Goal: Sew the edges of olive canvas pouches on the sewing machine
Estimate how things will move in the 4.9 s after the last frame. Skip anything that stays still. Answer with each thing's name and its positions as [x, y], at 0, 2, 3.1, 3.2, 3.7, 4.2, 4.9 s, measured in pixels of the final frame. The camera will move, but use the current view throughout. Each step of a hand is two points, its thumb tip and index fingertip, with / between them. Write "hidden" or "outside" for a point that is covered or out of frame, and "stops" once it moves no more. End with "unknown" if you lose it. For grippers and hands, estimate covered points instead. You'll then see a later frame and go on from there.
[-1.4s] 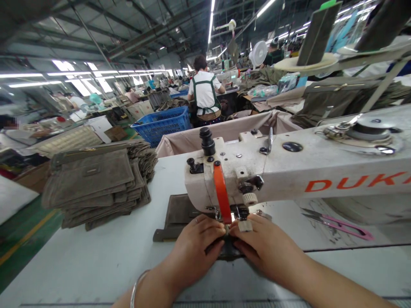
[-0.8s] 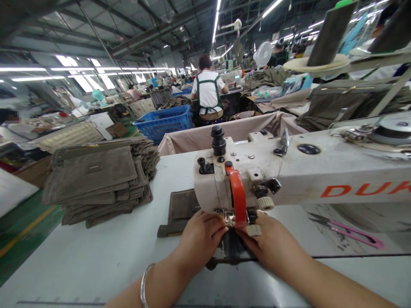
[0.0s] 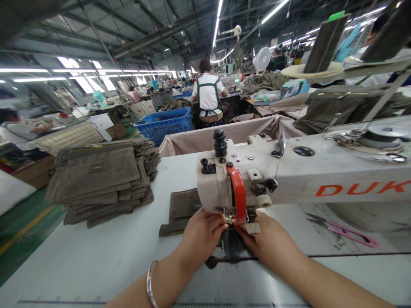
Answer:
olive canvas pouch: [94, 170] [80, 176] [40, 157] [116, 259] [168, 305] hidden hidden
left hand: [225, 225]/[228, 225] [117, 212]/[119, 196] [84, 194]/[86, 198] [156, 299]/[143, 287] [195, 257]/[193, 241] outside outside

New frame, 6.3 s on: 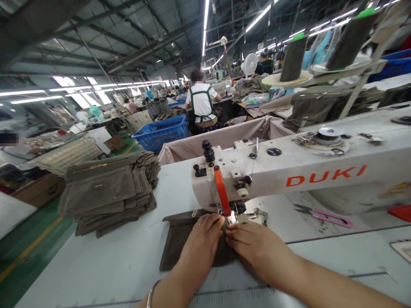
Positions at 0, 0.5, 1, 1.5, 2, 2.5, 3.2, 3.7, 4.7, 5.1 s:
olive canvas pouch: [196, 240] [194, 243] [194, 241] [197, 241] [196, 241] [195, 226] [198, 226] [198, 226] stops
pink thread snips: [326, 216] [326, 216] [326, 216] [326, 216] [326, 216] [326, 216] [326, 216] [322, 217] [241, 222] [240, 223]
left hand: [219, 233]/[228, 221] [218, 236]/[228, 223] [218, 235]/[228, 224] [216, 261]/[232, 239] [222, 252]/[236, 239] [223, 240]/[234, 231] [223, 241]/[230, 240] [215, 242]/[230, 232] [221, 229]/[229, 228] [221, 230]/[231, 226]
right hand: [234, 249]/[223, 243] [235, 252]/[224, 247] [234, 252]/[223, 246] [249, 223]/[245, 219] [243, 272]/[242, 274] [240, 259]/[230, 257] [249, 247]/[240, 253] [333, 230]/[317, 218] [242, 227]/[238, 232] [242, 228]/[238, 232]

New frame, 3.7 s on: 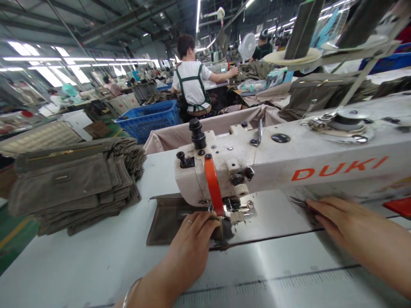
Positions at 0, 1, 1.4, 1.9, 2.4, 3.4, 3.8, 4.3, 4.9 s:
olive canvas pouch: [186, 221] [183, 220] [183, 219] [183, 220] [184, 220] [184, 211] stops
pink thread snips: [315, 208] [234, 217] [233, 218] [233, 218] [297, 195] stops
left hand: [205, 237]/[221, 226] [212, 224]/[221, 222] [212, 224]/[222, 220] [212, 226]/[221, 222] [214, 233]/[221, 226] [216, 232]/[222, 227] [216, 228]/[221, 229] stops
right hand: [324, 221]/[308, 208] [234, 222]/[230, 227] [234, 222]/[230, 227] [231, 222]/[227, 227] [234, 245]/[228, 242] [234, 239]/[225, 238] [237, 238]/[228, 238] [236, 237]/[222, 231] [235, 240]/[225, 238]

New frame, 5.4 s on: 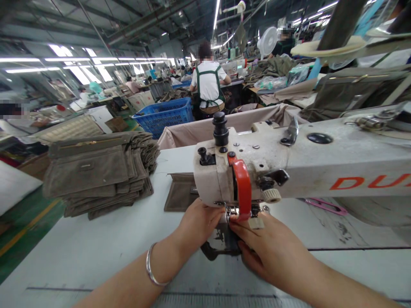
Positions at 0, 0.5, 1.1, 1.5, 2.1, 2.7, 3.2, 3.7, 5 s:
olive canvas pouch: [193, 195] [185, 216] [215, 269] [213, 266] [205, 257] [217, 259] [213, 258] [210, 253] [210, 247]
left hand: [222, 211]/[227, 213] [221, 218]/[226, 217] [219, 239]/[234, 226] [218, 230]/[231, 219] unknown
right hand: [244, 241]/[230, 230] [246, 243]/[234, 237] [245, 249]/[236, 247] [248, 245]/[236, 240] [239, 242]/[229, 231] [238, 241]/[226, 237] [237, 271]/[245, 270] [241, 277]/[245, 277] outside

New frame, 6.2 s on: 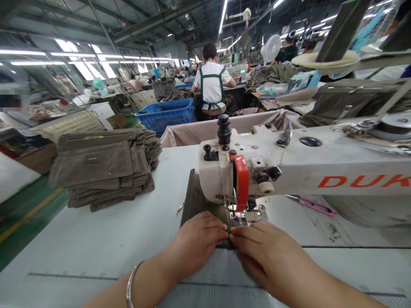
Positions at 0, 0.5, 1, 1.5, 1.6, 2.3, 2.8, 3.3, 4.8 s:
olive canvas pouch: [204, 210] [198, 191] [199, 187] [203, 247] [203, 247] [195, 240] [192, 222] [191, 199] [191, 199]
left hand: [222, 235]/[234, 239] [221, 215]/[229, 217] [217, 206]/[225, 207] [230, 244]/[233, 228] [233, 263]/[232, 233] [231, 272]/[240, 255] [224, 242]/[235, 229] [215, 225]/[225, 217] [223, 214]/[228, 215]
right hand: [243, 252]/[230, 245] [241, 231]/[229, 221] [239, 229]/[229, 220] [242, 234]/[231, 231] [243, 237]/[232, 234] [246, 242]/[231, 241] [248, 234]/[233, 230] [251, 221]/[241, 217] [238, 218]/[231, 217]

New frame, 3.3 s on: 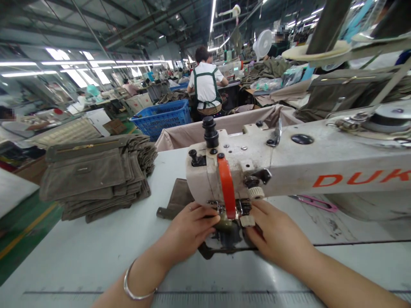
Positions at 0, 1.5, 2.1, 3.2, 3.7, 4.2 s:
olive canvas pouch: [83, 169] [83, 169] [83, 169] [83, 169] [83, 169] [76, 173]
left hand: [214, 229]/[223, 220] [222, 217]/[226, 217] [221, 216]/[225, 217] unknown
right hand: [249, 223]/[239, 219] [237, 220]/[230, 219] [238, 218]/[230, 217] [243, 226]/[234, 221] unknown

